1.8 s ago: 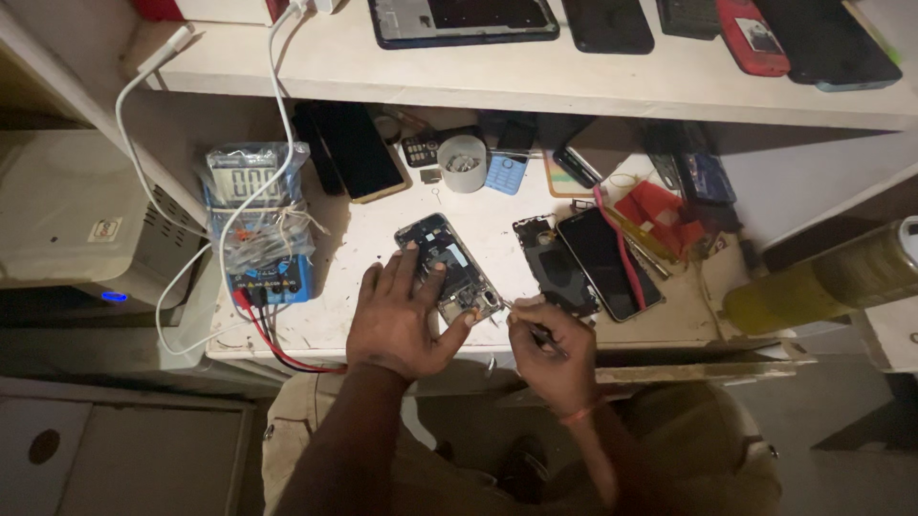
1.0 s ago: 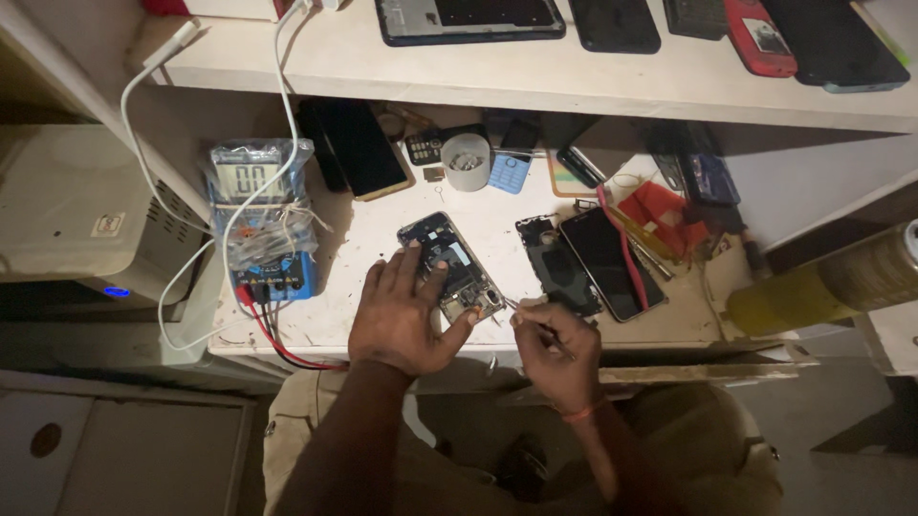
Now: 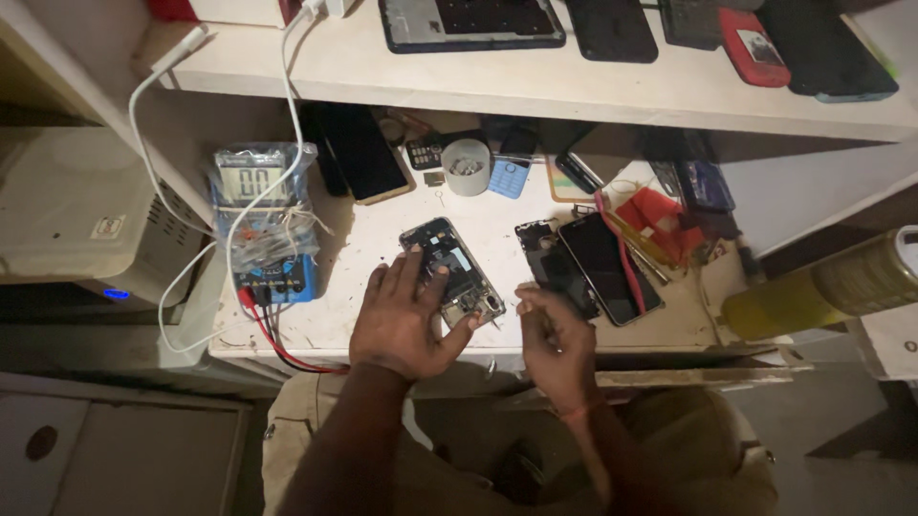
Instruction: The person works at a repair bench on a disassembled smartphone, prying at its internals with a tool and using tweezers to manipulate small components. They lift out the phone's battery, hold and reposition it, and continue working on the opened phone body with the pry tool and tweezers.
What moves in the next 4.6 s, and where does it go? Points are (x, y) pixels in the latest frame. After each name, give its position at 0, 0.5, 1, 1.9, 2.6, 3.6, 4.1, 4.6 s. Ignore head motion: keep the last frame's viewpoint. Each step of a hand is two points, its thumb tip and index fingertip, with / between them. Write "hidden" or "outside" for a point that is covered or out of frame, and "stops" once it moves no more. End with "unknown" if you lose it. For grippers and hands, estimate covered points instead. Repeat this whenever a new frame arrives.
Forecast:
metal tweezers: (545, 321) (518, 308) (528, 312) (544, 317) (533, 324) (542, 337) (538, 336) (534, 332)
right hand: (525, 309)/(520, 294) (507, 305)/(506, 299) (505, 305)/(511, 295) (539, 315)/(531, 294) (522, 326)/(517, 310) (523, 325)/(520, 320) (519, 329)/(516, 320) (510, 326)/(508, 313)

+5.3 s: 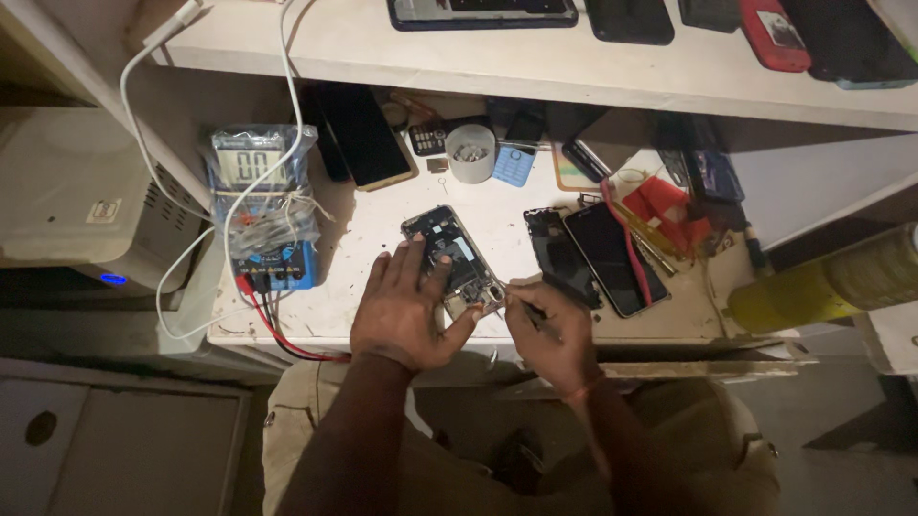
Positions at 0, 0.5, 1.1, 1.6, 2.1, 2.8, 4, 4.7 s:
metal tweezers: (528, 308) (529, 308) (526, 303) (524, 300) (533, 295) (530, 304) (520, 291) (519, 289)
right hand: (511, 308)/(507, 294) (508, 302)/(504, 291) (508, 296)/(504, 287) (507, 295)/(504, 284) (517, 296)/(518, 280) (510, 298)/(506, 285) (499, 283)/(497, 271) (497, 279)/(498, 267)

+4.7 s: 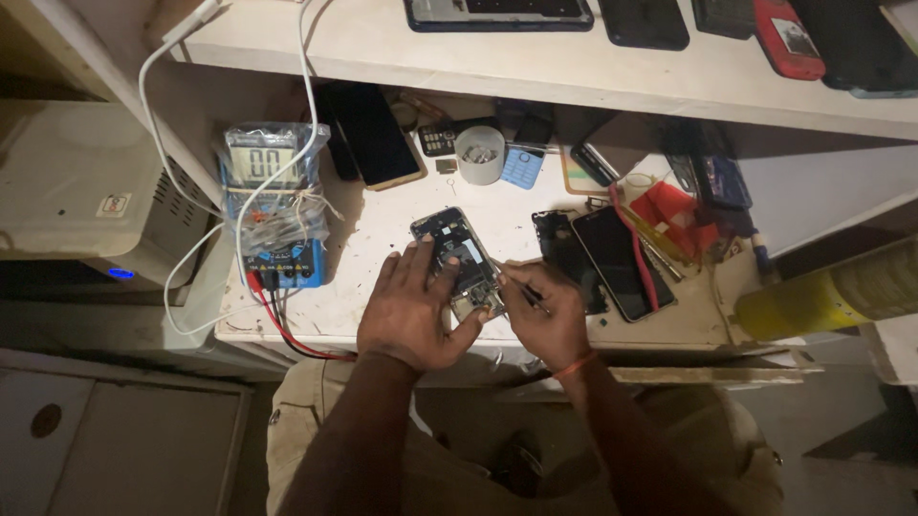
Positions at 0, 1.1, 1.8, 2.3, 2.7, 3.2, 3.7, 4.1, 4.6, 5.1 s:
metal tweezers: (525, 291) (522, 284) (493, 241) (498, 244) (465, 251) (455, 247) (455, 248) (456, 246) (458, 258) (474, 280)
left hand: (481, 314)/(450, 259) (483, 316)/(450, 260) (482, 315)/(451, 260) (484, 316)/(452, 260) (464, 302)/(420, 252) (450, 298)/(416, 253) (450, 299)/(415, 250) (450, 297)/(421, 255) (449, 298)/(416, 251) (444, 300)/(414, 252)
right hand: (503, 280)/(504, 269) (503, 280)/(503, 269) (478, 239)/(480, 230) (482, 239)/(489, 231) (444, 250)/(440, 231) (432, 247)/(427, 229) (436, 246)/(430, 230) (435, 245)/(432, 228) (437, 261)/(429, 247) (452, 283)/(445, 268)

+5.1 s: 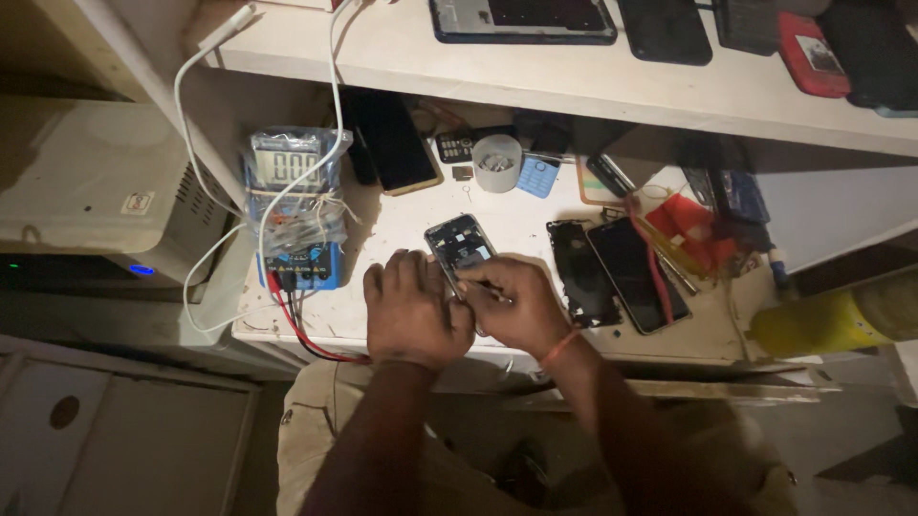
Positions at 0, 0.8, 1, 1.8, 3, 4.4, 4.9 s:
metal tweezers: (486, 287) (485, 289) (484, 289) (481, 290) (482, 290) (479, 306) (507, 350)
left hand: (456, 306)/(427, 257) (379, 270)/(358, 243) (285, 233)/(299, 251) (309, 224)/(286, 230) (305, 226)/(287, 238) (434, 278)/(431, 244) (434, 276)/(427, 244)
right hand: (465, 289)/(457, 274) (462, 287)/(457, 275) (462, 287)/(457, 274) (462, 290)/(454, 276) (460, 289)/(454, 275) (459, 304)/(460, 293) (485, 346)/(482, 329)

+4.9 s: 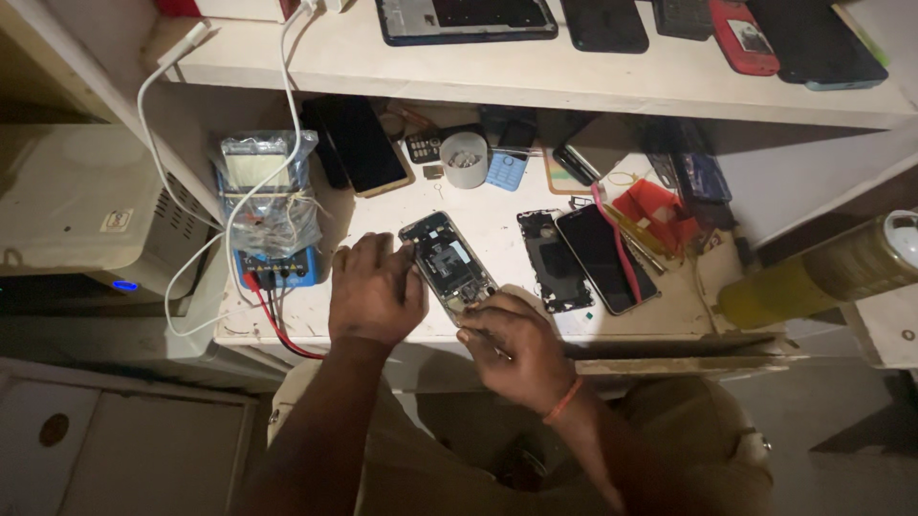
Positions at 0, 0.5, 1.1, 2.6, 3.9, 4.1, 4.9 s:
opened smartphone with exposed internals: (449, 267) (451, 269) (451, 269) (460, 265) (438, 268) (428, 281) (424, 286)
metal tweezers: (486, 340) (501, 355) (526, 277) hidden (513, 234) (514, 248) (514, 244)
left hand: (414, 274)/(406, 243) (379, 279)/(380, 222) (380, 279)/(377, 235) (465, 293)/(460, 276) (448, 302)/(427, 245) (453, 297)/(410, 251) (451, 304)/(439, 253)
right hand: (465, 337)/(462, 320) (480, 354)/(478, 334) (510, 297)/(516, 257) (498, 293)/(499, 244) (508, 286)/(509, 237) (518, 276)/(517, 242) (514, 275)/(508, 249)

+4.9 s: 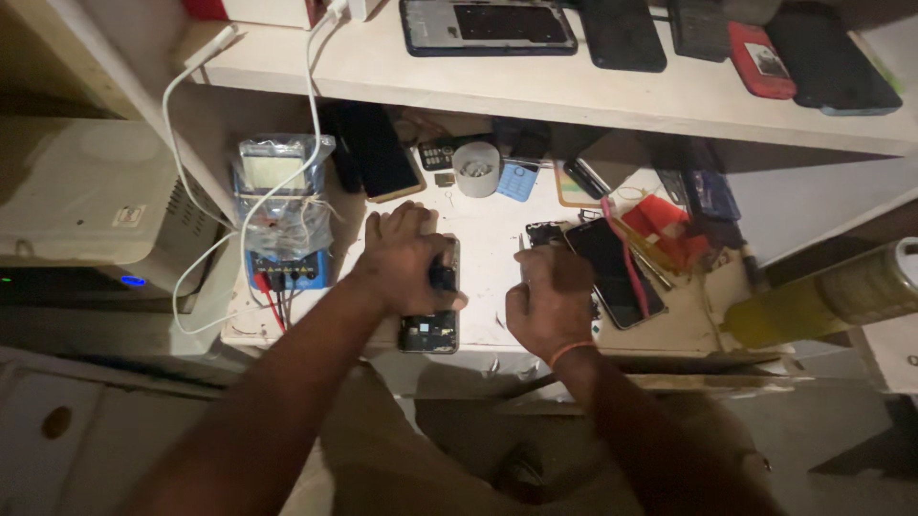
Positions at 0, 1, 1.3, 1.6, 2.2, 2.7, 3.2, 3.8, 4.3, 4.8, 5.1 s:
left hand: (456, 311)/(446, 259) (447, 312)/(453, 258) (451, 310)/(456, 249) (409, 265)/(392, 251) (413, 285)/(415, 257) (410, 291)/(421, 254) (415, 296)/(423, 253) (410, 282)/(420, 258) (423, 326)/(424, 263) (435, 302)/(443, 258) (437, 301)/(445, 259)

